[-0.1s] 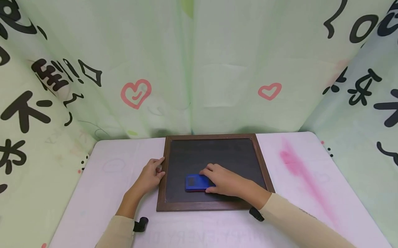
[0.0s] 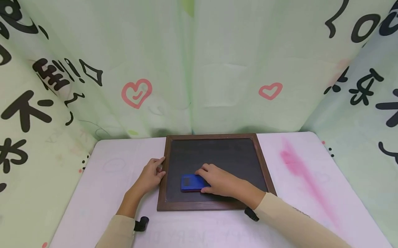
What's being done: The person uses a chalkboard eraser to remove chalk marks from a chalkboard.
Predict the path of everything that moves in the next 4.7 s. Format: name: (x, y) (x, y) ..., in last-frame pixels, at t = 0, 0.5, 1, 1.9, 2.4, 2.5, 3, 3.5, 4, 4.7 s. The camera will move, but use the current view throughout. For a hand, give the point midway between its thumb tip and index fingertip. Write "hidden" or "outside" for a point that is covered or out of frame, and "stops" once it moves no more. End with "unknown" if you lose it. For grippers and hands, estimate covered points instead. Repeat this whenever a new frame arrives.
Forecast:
blue chalkboard eraser: (197, 183) (181, 185) (191, 186) (245, 183) (247, 181) (242, 181) (209, 181) (185, 184) (181, 184) (212, 181)
right hand: (203, 181) (188, 183) (198, 184) (251, 181) (252, 180) (248, 179) (215, 180) (192, 182) (187, 182) (219, 179)

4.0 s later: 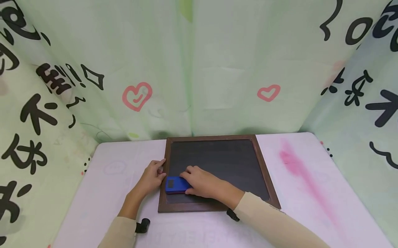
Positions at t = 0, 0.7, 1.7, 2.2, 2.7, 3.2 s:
blue chalkboard eraser: (181, 185) (212, 181) (249, 177) (252, 159) (277, 147) (294, 154)
right hand: (188, 183) (218, 179) (254, 175) (259, 159) (282, 148) (300, 156)

